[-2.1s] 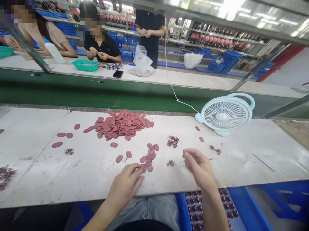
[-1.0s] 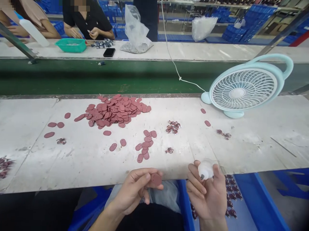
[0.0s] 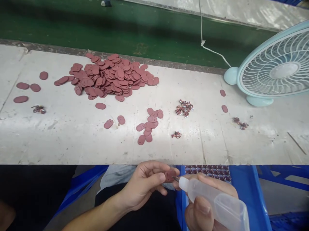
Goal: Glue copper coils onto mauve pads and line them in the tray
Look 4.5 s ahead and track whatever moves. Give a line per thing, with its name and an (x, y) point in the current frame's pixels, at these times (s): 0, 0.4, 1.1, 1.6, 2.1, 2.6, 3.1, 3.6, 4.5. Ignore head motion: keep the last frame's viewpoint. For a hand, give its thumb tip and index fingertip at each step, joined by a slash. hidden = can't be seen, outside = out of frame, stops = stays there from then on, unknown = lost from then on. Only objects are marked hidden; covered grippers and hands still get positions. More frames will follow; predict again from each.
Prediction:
translucent glue bottle: (215, 202) (218, 204) (234, 195) (229, 158) (227, 140) stops
mauve oval pad: (170, 175) (171, 176) (169, 176) (159, 167) (154, 165) (162, 170) (166, 171) (167, 170) (173, 174)
copper coil: (176, 135) (176, 135) (176, 135) (176, 135) (182, 141) (168, 172) (169, 170) (168, 171) (177, 173)
left hand: (167, 175)/(170, 169) (167, 174)/(171, 171) (166, 175)/(170, 170) (155, 165)/(158, 161) (151, 164)/(154, 160) (158, 175)/(161, 170) (162, 175)/(161, 178) (164, 172)/(166, 177) (167, 176)/(170, 181)
right hand: (190, 198)/(201, 178) (202, 198)/(205, 179) (235, 192)/(221, 174) (254, 151)/(231, 134) (182, 146)/(177, 140) (169, 175)/(167, 169) (172, 176)/(169, 171) (172, 183)/(170, 176) (181, 178)/(177, 172)

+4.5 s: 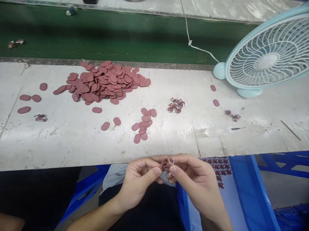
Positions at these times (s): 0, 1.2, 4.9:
mauve oval pad: (165, 166) (165, 165) (219, 189)
copper coil: (169, 165) (168, 163) (219, 189)
right hand: (171, 168)/(168, 163) (170, 169)/(168, 164) (215, 189)/(217, 187)

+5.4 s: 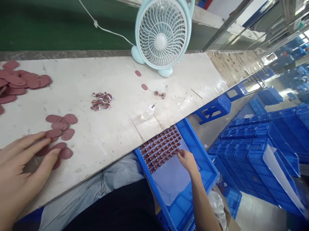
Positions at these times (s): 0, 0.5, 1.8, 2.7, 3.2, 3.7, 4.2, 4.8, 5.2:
translucent glue bottle: (147, 113) (147, 113) (147, 113) (147, 113) (150, 113) (144, 123) (129, 147) (131, 148) (135, 148)
bunch of copper coils: hidden outside (70, 67) (104, 94) stops
mauve oval pad: hidden hidden hidden hidden (57, 135) (35, 144) (54, 155) (76, 167) (90, 176)
right hand: (177, 152)/(178, 152) (114, 158)/(110, 157) (57, 66)/(63, 65) (112, 141)/(105, 129) (150, 109)/(141, 106) (141, 118)/(134, 119) (125, 139)/(107, 149) (131, 139)/(107, 148) (130, 147)/(113, 143)

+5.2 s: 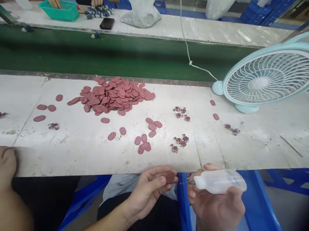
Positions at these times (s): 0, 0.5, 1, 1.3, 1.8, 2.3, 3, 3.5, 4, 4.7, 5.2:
translucent glue bottle: (220, 182) (212, 190) (205, 197) (196, 195) (195, 196) (221, 146) stops
mauve oval pad: (168, 177) (168, 179) (167, 179) (166, 179) (166, 178) (163, 177) (159, 176) (165, 178) (168, 179) stops
copper coil: hidden hidden hidden hidden hidden (181, 138) (189, 138) (170, 178) (172, 177) (176, 181) (175, 178)
left hand: (168, 178)/(170, 171) (164, 178)/(168, 171) (164, 179)/(167, 172) (163, 179)/(167, 172) (163, 178)/(166, 172) (161, 176)/(165, 170) (157, 176)/(161, 170) (162, 181)/(163, 175) (166, 182)/(165, 186) (167, 183)/(168, 184) (166, 182)/(168, 183)

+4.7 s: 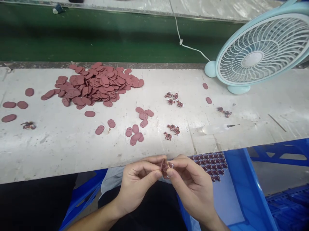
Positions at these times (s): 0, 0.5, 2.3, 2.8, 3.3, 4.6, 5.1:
translucent glue bottle: (213, 129) (213, 129) (213, 129) (213, 129) (213, 129) hidden (193, 172)
mauve oval pad: (163, 167) (163, 165) (229, 175) (229, 173) hidden hidden hidden
copper coil: (168, 167) (167, 165) (230, 175) (230, 173) hidden hidden hidden
mauve oval pad: (137, 136) (137, 136) hidden hidden (139, 153) (160, 162) (159, 162)
right hand: (169, 172)/(167, 167) (168, 168)/(167, 164) (229, 175)/(231, 173) (228, 170)/(231, 169) (258, 160)/(231, 153) unknown

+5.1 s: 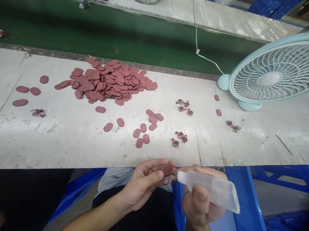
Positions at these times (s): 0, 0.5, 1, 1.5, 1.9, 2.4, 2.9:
translucent glue bottle: (211, 189) (218, 185) (219, 167) (219, 152) (220, 142) stops
mauve oval pad: (167, 169) (167, 170) (163, 168) (159, 167) (165, 170) stops
copper coil: hidden hidden (184, 139) (194, 142) (177, 180) (173, 174) (171, 171)
left hand: (165, 173)/(168, 162) (165, 173)/(167, 162) (161, 171)/(164, 161) (157, 170)/(160, 160) (163, 177)/(165, 167) (164, 180)/(163, 173) (163, 177)/(164, 179)
right hand: (196, 183)/(201, 170) (222, 177)/(211, 165) (236, 150)/(223, 138) (191, 144)/(194, 142) (175, 185)/(174, 174) (172, 183)/(170, 172) (171, 180)/(170, 171)

